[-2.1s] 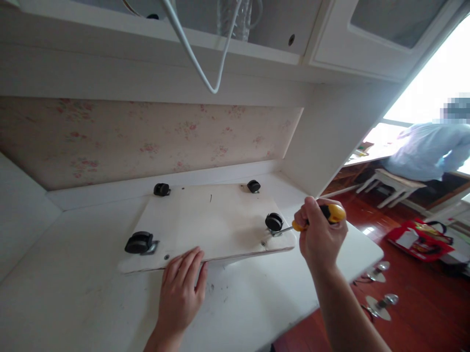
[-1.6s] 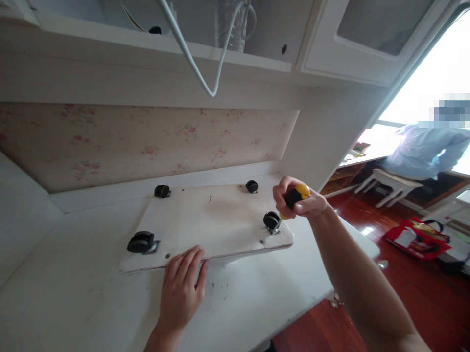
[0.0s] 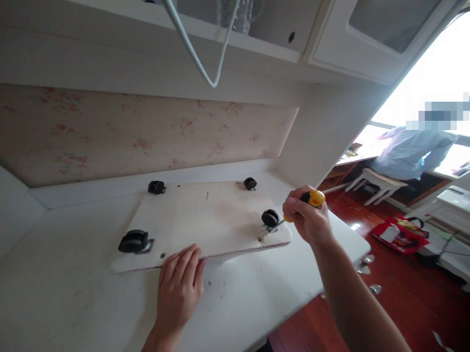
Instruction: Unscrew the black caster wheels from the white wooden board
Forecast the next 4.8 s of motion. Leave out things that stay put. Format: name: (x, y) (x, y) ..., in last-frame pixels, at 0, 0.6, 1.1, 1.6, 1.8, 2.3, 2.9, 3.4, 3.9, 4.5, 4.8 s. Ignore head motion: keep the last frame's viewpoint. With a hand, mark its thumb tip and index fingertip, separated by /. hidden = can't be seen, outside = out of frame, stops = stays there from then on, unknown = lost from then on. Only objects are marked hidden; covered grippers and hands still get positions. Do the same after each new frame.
yellow and black screwdriver: (298, 209) (304, 211) (304, 209) (294, 208) (293, 209) (295, 208) (293, 210) (283, 201) (290, 208) (297, 213) (299, 215)
right hand: (286, 200)/(295, 202) (297, 201)/(311, 204) (299, 199)/(311, 203) (305, 183)/(295, 197) (300, 187)/(292, 190) (306, 177)/(303, 194) (306, 177)/(302, 193) (281, 179)/(287, 190) (293, 203)/(286, 198) (307, 210)/(301, 205) (302, 216)/(294, 204)

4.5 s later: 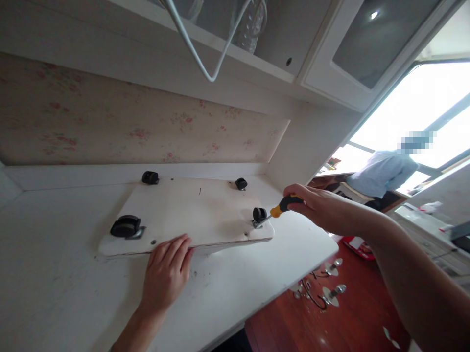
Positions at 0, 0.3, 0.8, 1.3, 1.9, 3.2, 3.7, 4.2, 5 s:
yellow and black screwdriver: (281, 207) (282, 209) (278, 210) (284, 198) (299, 239) hidden hidden (229, 258) (203, 222)
white wooden board with black casters: (195, 212) (194, 213) (194, 214) (194, 214) (197, 213) (263, 214) (262, 210) (256, 210) (256, 210)
left hand: (191, 251)/(192, 240) (191, 252)/(191, 241) (190, 253)/(192, 242) (190, 253)/(192, 241) (157, 270)/(160, 258) (192, 187)/(190, 182) (203, 187)/(201, 179) (155, 237)/(155, 237) (151, 237)/(149, 243)
right hand: (289, 205)/(284, 201) (285, 208)/(279, 200) (278, 209)/(275, 206) (292, 197)/(290, 193) (306, 247)/(295, 244) unknown

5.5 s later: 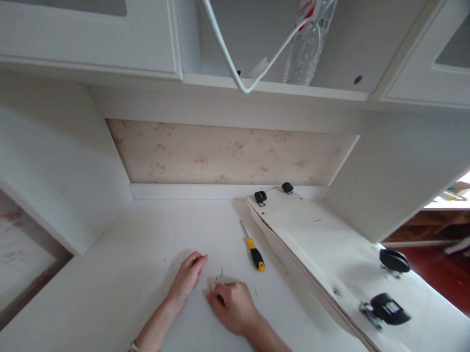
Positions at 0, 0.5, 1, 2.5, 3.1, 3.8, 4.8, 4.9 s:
right hand: (212, 293)/(218, 305) (214, 293)/(218, 306) (213, 293)/(220, 306) (212, 295)/(218, 306) (213, 295)/(219, 307) (214, 292)/(219, 304) (256, 263)/(259, 263) (258, 262)/(260, 267)

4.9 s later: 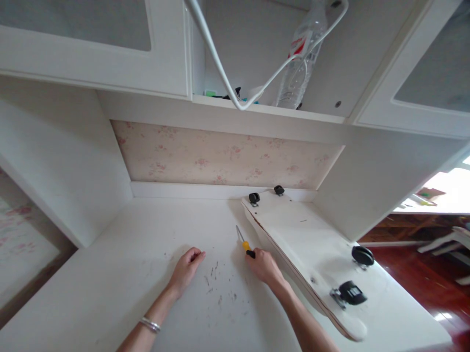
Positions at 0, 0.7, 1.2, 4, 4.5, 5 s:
white wooden board with black casters: (304, 245) (304, 245) (304, 245) (308, 247) (291, 246) (226, 234)
left hand: (206, 252)/(201, 261) (210, 253)/(205, 263) (211, 253)/(207, 262) (248, 198)/(246, 199) (228, 207)/(223, 212) (165, 233)/(157, 241)

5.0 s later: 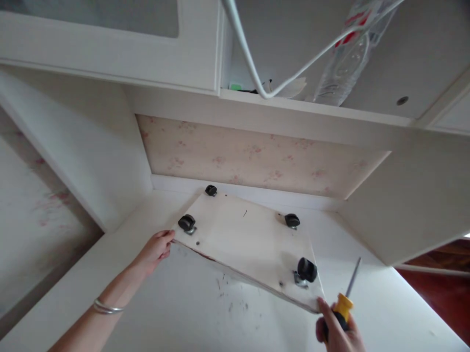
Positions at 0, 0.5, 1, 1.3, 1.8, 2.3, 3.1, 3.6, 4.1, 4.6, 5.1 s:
yellow and black screwdriver: hidden (320, 260) (254, 235) (200, 244) (188, 224) (183, 214) (180, 215) (181, 214) (177, 216) stops
white wooden board with black casters: (242, 242) (225, 233) (223, 233) (226, 229) (228, 228) stops
left hand: (181, 233)/(173, 239) (157, 250)/(152, 261) (157, 250)/(154, 262) (158, 250)/(157, 259) (158, 251)/(159, 254) (158, 251)/(163, 270) (158, 252)/(166, 273) stops

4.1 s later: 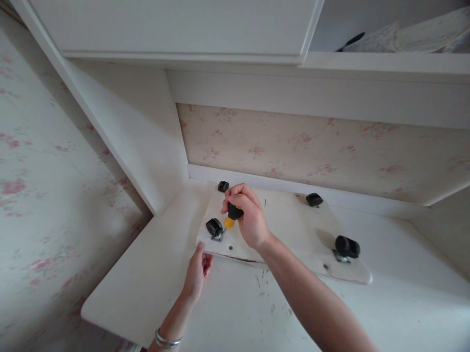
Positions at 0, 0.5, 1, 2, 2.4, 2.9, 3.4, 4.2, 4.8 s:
yellow and black screwdriver: (232, 217) (227, 219) (230, 218) (231, 214) (238, 217) (260, 223) (278, 210) (272, 205) (281, 207)
white wooden board with black casters: (275, 228) (275, 228) (275, 228) (274, 227) (275, 227) (286, 225) (302, 220) (301, 219) (294, 220)
left hand: (203, 243)/(210, 264) (202, 243)/(210, 264) (202, 244)/(211, 263) (202, 244)/(210, 265) (205, 242)/(211, 263) (221, 239)/(225, 263) (239, 230)/(242, 254) stops
right hand: (229, 197)/(232, 198) (217, 196)/(219, 190) (223, 197)/(224, 199) (221, 194)/(232, 205) (234, 202)/(244, 210) (261, 224)/(266, 214) (275, 200)/(284, 198) (271, 197)/(273, 197) (282, 204)/(278, 198)

